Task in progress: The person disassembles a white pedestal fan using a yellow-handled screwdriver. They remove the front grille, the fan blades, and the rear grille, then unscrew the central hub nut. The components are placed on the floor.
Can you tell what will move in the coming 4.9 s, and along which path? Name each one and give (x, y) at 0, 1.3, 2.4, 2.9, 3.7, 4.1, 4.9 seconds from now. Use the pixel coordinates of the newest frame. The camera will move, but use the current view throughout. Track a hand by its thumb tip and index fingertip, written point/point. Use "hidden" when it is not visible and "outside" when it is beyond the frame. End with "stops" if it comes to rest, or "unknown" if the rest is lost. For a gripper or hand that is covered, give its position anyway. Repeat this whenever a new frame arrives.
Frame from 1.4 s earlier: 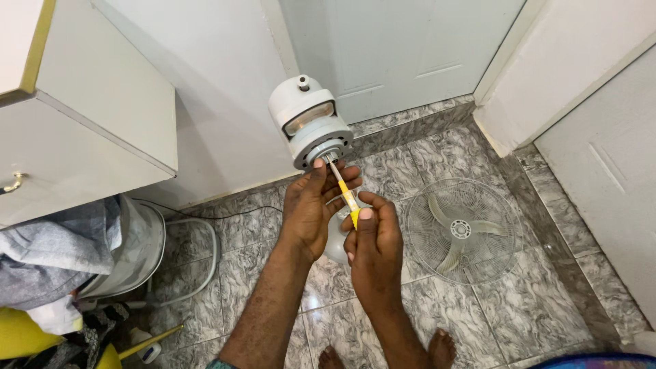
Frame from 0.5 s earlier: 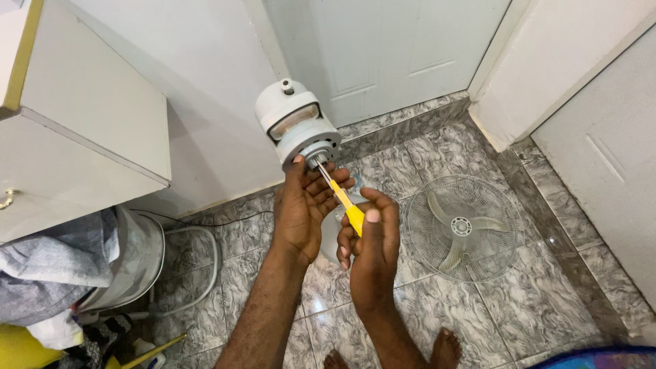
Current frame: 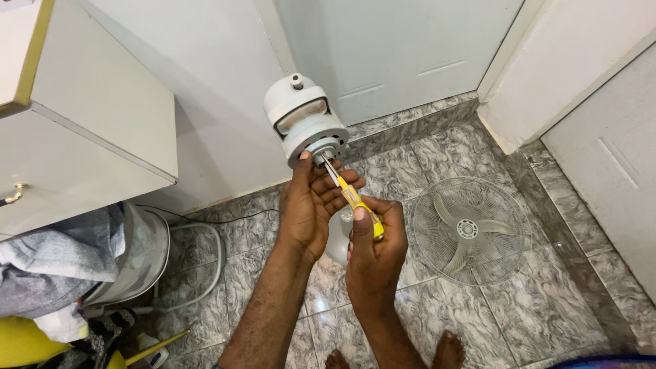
yellow-handled screwdriver: (353, 197) (349, 197) (337, 204) (352, 203) stops
right hand: (361, 210)/(359, 204) (352, 212)/(352, 194) (348, 210)/(363, 193) (365, 210)/(361, 205) (365, 202)/(361, 196) (364, 200)/(368, 188) (354, 209)/(365, 195)

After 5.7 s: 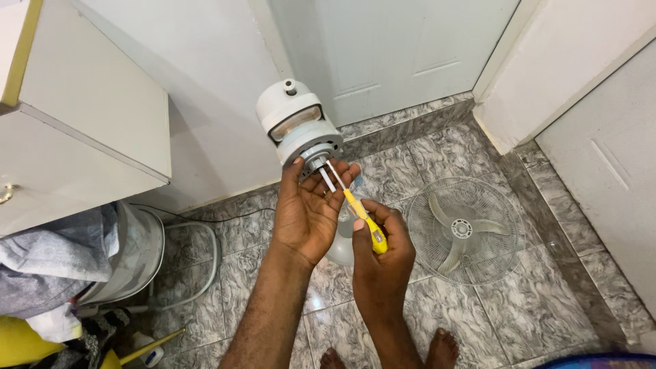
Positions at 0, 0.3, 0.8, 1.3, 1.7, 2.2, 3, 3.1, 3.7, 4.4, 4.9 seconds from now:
yellow-handled screwdriver: (357, 206) (365, 210) (376, 211) (378, 212) (366, 230) (354, 234) (339, 237) (339, 240) (327, 262) (328, 230) (324, 234)
left hand: (297, 158)/(333, 164) (296, 156)/(332, 163) (293, 160)/(324, 159) (287, 171)/(326, 171) (288, 178)/(331, 174) (280, 181)/(322, 177) (277, 178)/(316, 173) (277, 177)/(316, 172) (281, 170)/(313, 160) (281, 166)/(312, 157) (278, 165)/(310, 155)
right hand: (359, 223)/(363, 204) (368, 225)/(375, 212) (375, 228)/(385, 213) (378, 222)/(393, 210) (366, 240)/(377, 226) (350, 241)/(360, 228) (336, 240)/(346, 234) (334, 243)/(344, 237) (322, 266)/(334, 256) (328, 235)/(342, 226) (326, 236)/(332, 232)

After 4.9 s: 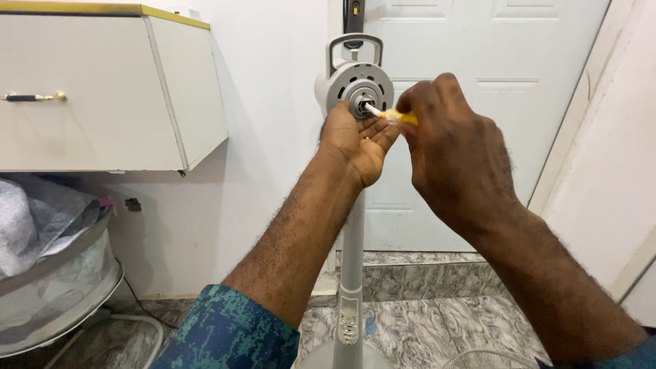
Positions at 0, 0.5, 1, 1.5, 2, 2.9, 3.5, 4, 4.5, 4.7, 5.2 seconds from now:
yellow-handled screwdriver: (399, 117) (403, 116) (407, 115) (410, 113) (414, 118) (408, 120) (406, 119) (401, 122) (420, 127) (452, 124) (460, 106)
left hand: (349, 103)/(377, 117) (352, 100)/(383, 111) (355, 103)/(384, 111) (354, 105)/(390, 115) (356, 105)/(387, 114) (357, 103)/(391, 113) (356, 105)/(390, 115) (353, 107)/(390, 114) (353, 109)/(390, 115) (352, 108)/(391, 117) (351, 138)/(391, 144)
right hand: (401, 124)/(412, 110) (406, 127)/(415, 95) (410, 123)/(411, 105) (410, 120)/(413, 104) (425, 119)/(419, 115) (420, 124)/(414, 122) (432, 131)/(415, 124) (431, 136)/(413, 129) (441, 137)/(427, 125) (464, 116)/(469, 98) (428, 111)/(438, 89)

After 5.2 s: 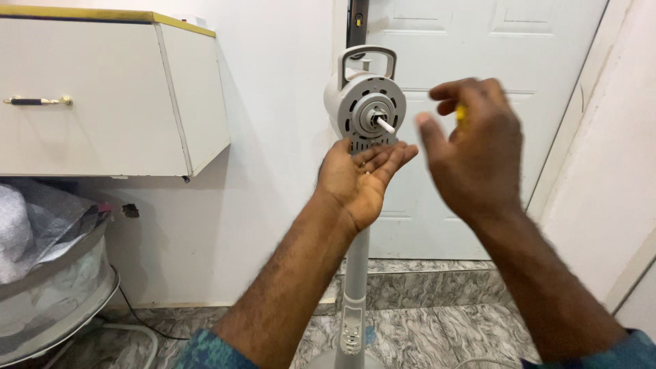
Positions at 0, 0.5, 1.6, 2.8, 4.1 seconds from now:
yellow-handled screwdriver: (461, 113) hidden (433, 148) (396, 116) (397, 152)
grey plastic ring nut: (375, 116) (371, 116) (400, 135) (368, 110) (368, 109)
left hand: (351, 143)/(390, 150) (328, 169)/(364, 172) (323, 172)/(363, 171) (347, 132)/(385, 140) (340, 118)/(385, 126)
right hand: (429, 117)/(439, 96) (355, 134)/(388, 91) (385, 158)/(416, 116) (381, 124)/(376, 91) (374, 156)/(377, 147)

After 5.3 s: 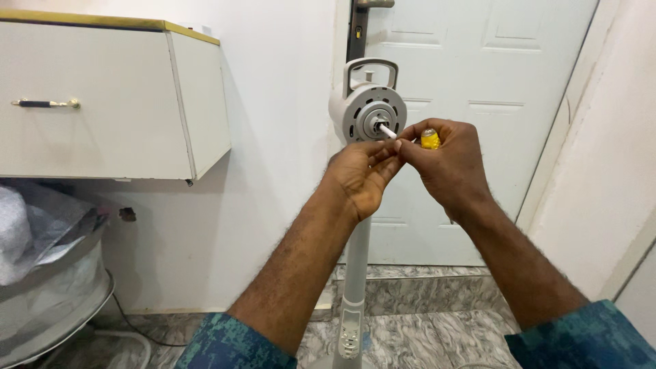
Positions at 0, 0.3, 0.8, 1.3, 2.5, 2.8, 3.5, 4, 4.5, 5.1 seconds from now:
yellow-handled screwdriver: (430, 142) (430, 143) (432, 146) (484, 149) (449, 158) (444, 159) (437, 158) (436, 156) (436, 156) (430, 151)
left hand: (384, 139)/(390, 141) (390, 141)/(392, 144) (391, 140)/(391, 138) (392, 138)/(395, 142) (386, 137)/(394, 132) (377, 139)/(393, 134) (366, 133)/(392, 131) (362, 127)/(391, 132) (365, 122)/(397, 130) (365, 124)/(398, 130)
right hand: (394, 144)/(396, 144) (395, 143)/(397, 141) (402, 143)/(411, 131) (484, 136)/(512, 122) (437, 156)/(449, 149) (432, 158)/(443, 152) (426, 157)/(433, 152) (425, 157)/(433, 152) (424, 155)/(432, 151) (428, 157)/(434, 139)

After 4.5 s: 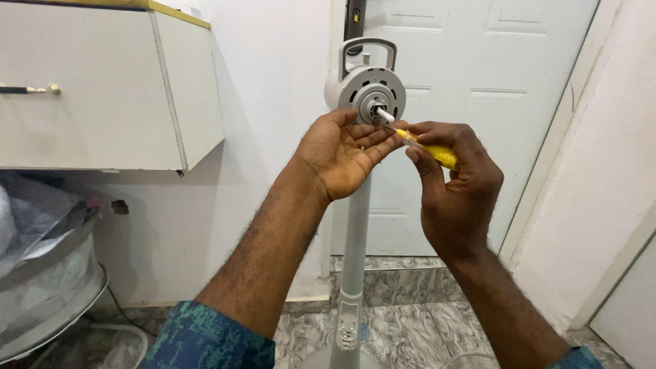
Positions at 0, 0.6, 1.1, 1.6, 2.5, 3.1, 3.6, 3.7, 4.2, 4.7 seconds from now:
yellow-handled screwdriver: (421, 146) (415, 140) (411, 138) (407, 139) (405, 137) (405, 138) (402, 137) (400, 135) (401, 134) (403, 143)
right hand: (410, 145)/(418, 140) (413, 147)/(419, 128) (402, 135)/(419, 115) (408, 144)/(414, 131) (405, 144)/(420, 89) (404, 148)/(424, 84) (407, 144)/(409, 86) (405, 141)/(405, 90) (401, 141)/(410, 90) (394, 146)/(415, 93)

